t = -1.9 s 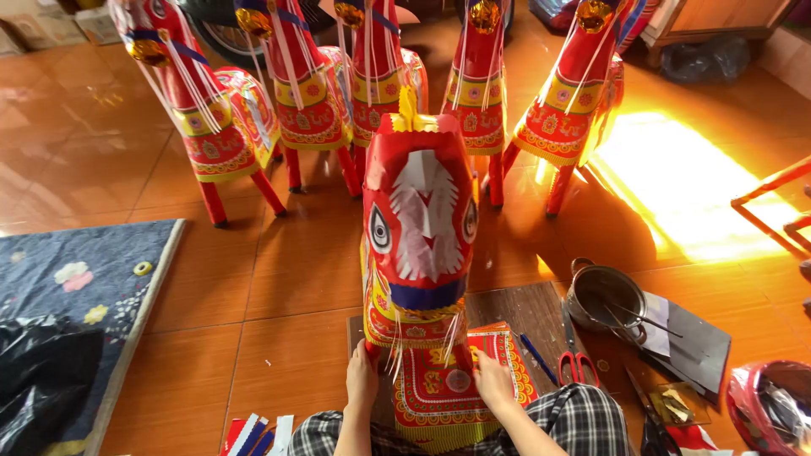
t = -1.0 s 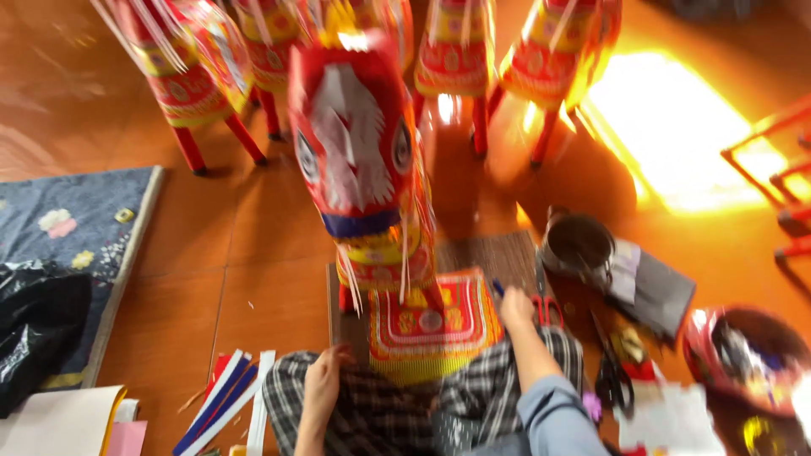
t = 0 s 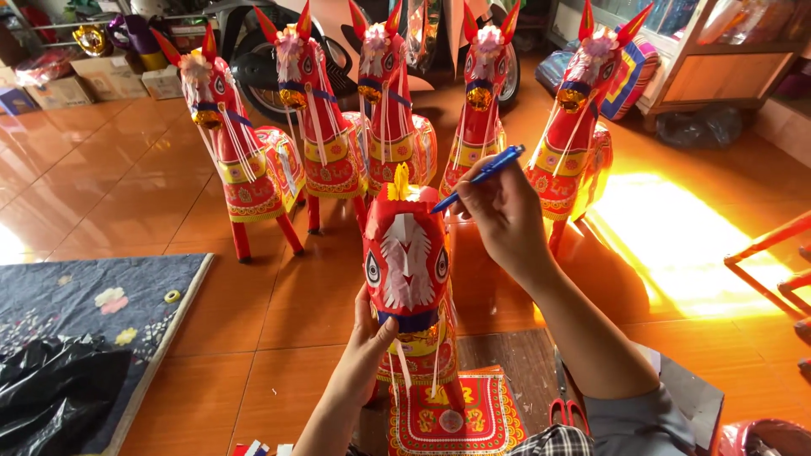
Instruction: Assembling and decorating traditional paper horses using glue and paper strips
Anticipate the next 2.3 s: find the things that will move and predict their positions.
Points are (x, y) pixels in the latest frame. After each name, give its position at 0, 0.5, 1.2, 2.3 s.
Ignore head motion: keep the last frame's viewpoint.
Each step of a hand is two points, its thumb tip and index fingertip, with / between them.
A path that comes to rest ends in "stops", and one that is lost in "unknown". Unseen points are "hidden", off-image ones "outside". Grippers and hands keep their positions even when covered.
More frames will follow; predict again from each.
blue pen: (479, 177) (441, 178) (322, 180) hidden
right hand: (460, 192)/(467, 185) (424, 205)/(432, 203) (340, 203)/(345, 185) (492, 183)/(510, 212)

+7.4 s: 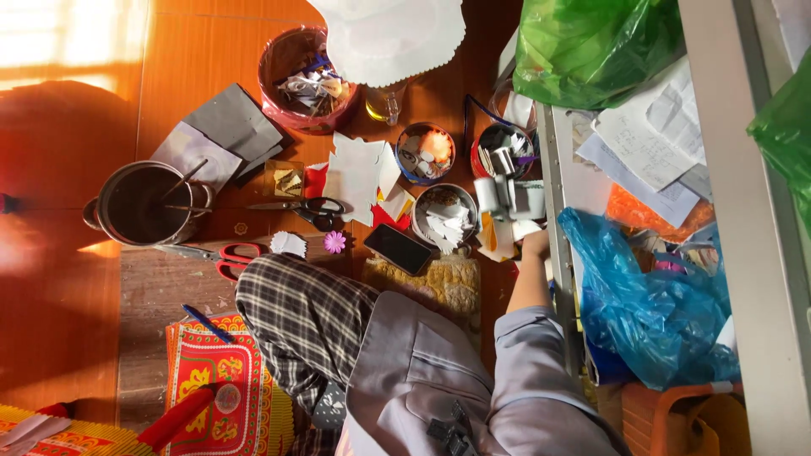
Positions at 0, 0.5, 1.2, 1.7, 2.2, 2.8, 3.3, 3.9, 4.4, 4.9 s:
bunch of red paper ears: hidden hidden hidden (325, 294) (245, 437) (254, 405) (217, 295) (143, 297) stops
red paper ear: hidden hidden hidden hidden hidden hidden hidden (160, 346) (185, 387) (190, 405)
right hand: (543, 229)/(542, 223) (527, 222)/(527, 228) (524, 237)/(536, 227) (309, 351)/(309, 333) outside (244, 446)/(252, 445) (190, 314)/(203, 319) (184, 356)/(189, 358) (172, 393)/(159, 398) (201, 329)/(199, 330)

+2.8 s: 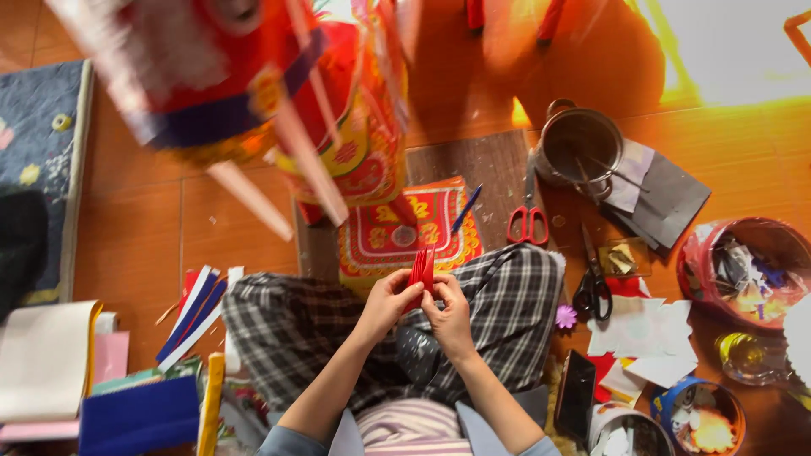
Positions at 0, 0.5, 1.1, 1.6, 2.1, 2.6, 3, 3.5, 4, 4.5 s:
bunch of red paper ears: (422, 272) (501, 217) (493, 161) stops
red paper ear: hidden hidden (489, 200) (460, 228) (430, 226) (445, 234) (446, 220) (479, 229) (489, 277) (479, 254)
left hand: (426, 283)/(426, 272) (503, 191)/(493, 177) (492, 209)/(488, 196) (455, 235)/(456, 237) (432, 237)/(433, 226) (439, 237)/(443, 232) (442, 227)/(447, 228) (465, 239)/(470, 239) (476, 284)/(481, 285) (473, 258)/(478, 257)
right hand: (423, 289)/(422, 295) (513, 216)/(510, 228) (482, 220)/(478, 223) (464, 223)/(463, 217) (494, 224)/(494, 223) (539, 150)/(533, 147) (539, 163)/(548, 137) (515, 229)/(500, 207) (520, 275)/(518, 275) (647, 252)/(648, 250)

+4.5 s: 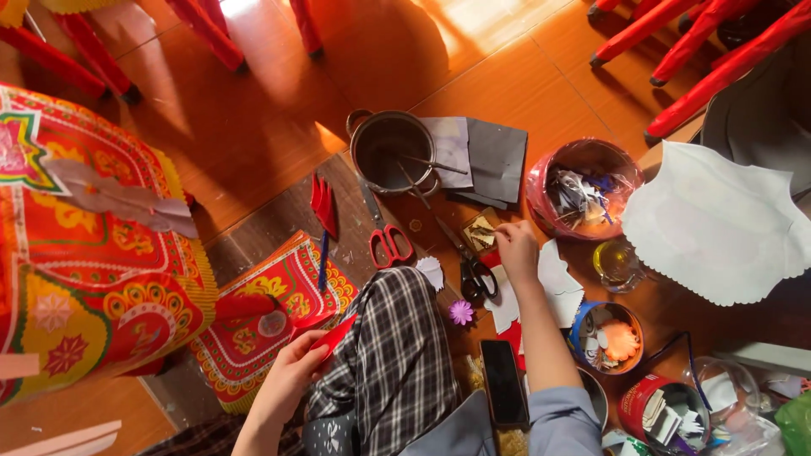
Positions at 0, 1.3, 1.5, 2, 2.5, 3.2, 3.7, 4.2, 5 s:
red paper ear: (333, 338) (329, 352) (316, 387) outside outside outside (247, 444) (261, 369) (263, 324)
small gold foil piece: (488, 231) (410, 298) (351, 355) outside hidden hidden hidden hidden hidden
left hand: (328, 348)/(335, 340) (325, 359)/(337, 358) (308, 396)/(326, 384) (266, 453)/(274, 443) outside outside (261, 444)/(265, 438) (263, 374)/(265, 367) (283, 329)/(280, 311)
right hand: (493, 233)/(494, 230) (416, 299)/(408, 286) (352, 356)/(346, 330) outside outside outside/(235, 412) (259, 438)/(245, 373) (293, 318)/(286, 290) (320, 225)/(329, 188)

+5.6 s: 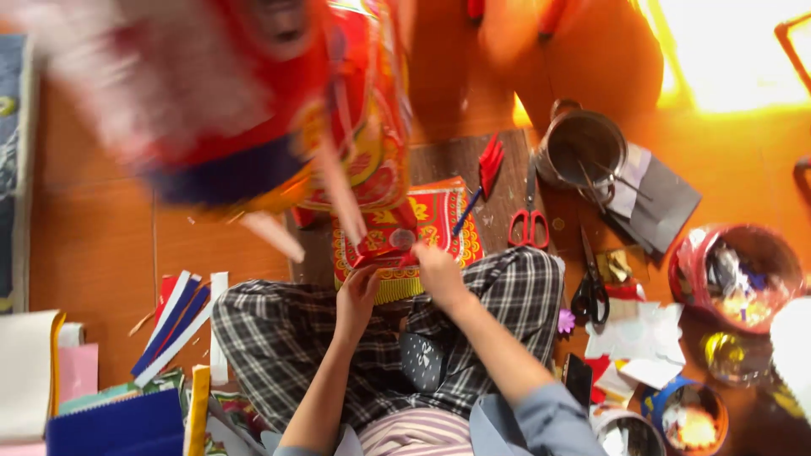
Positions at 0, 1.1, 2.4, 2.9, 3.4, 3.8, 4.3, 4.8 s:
red paper ear: (375, 257) (377, 255) (377, 255) (377, 255) (377, 255) (377, 255) (362, 255) (342, 255)
red paper ear: (408, 258) (376, 325) (379, 321) (386, 304) (394, 304) (390, 316) (357, 291) (363, 257)
left hand: (377, 272)/(377, 266) (358, 329)/(369, 330) (386, 324)/(385, 313) (372, 319)/(375, 314) (378, 324)/(384, 318) (381, 326)/(385, 316) (353, 323)/(366, 305) (360, 291)/(357, 262)
right hand: (419, 264)/(411, 256) (414, 339)/(407, 346) (391, 315)/(397, 316) (391, 315)/(401, 282) (382, 326)/(395, 276) (398, 308)/(410, 273) (363, 259)/(360, 254) (367, 278)/(359, 276)

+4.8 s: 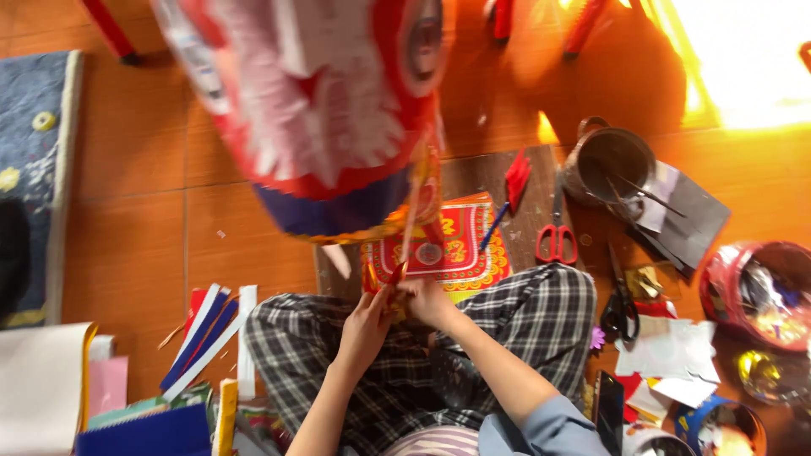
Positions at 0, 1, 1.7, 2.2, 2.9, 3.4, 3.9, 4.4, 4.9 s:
red paper ear: (373, 276) (403, 282) (400, 274) (389, 270) (359, 301) (356, 288) (368, 283) (408, 267) (364, 259)
red paper ear: (395, 279) (419, 284) (415, 291) (404, 292) (365, 325) (372, 312) (386, 296) (444, 269) (474, 234)
thin dark glue stick: (620, 199) (599, 196) (582, 233) (471, 307) (442, 325) (447, 330) (570, 244) hidden hidden
left hand: (393, 313)/(391, 284) (426, 309)/(422, 308) (420, 310)/(424, 308) (398, 304)/(413, 298) (358, 339)/(372, 352) (365, 333)/(383, 334) (385, 313)/(399, 325) (443, 299)/(437, 301) (373, 303)/(371, 280)
right hand: (400, 300)/(391, 298) (613, 232)/(609, 216) (589, 242)/(577, 234) (517, 354)/(500, 335) (498, 364)/(480, 343) (491, 358)/(484, 344) (582, 280)/(572, 264) (460, 304)/(444, 278) (464, 265)/(476, 261)

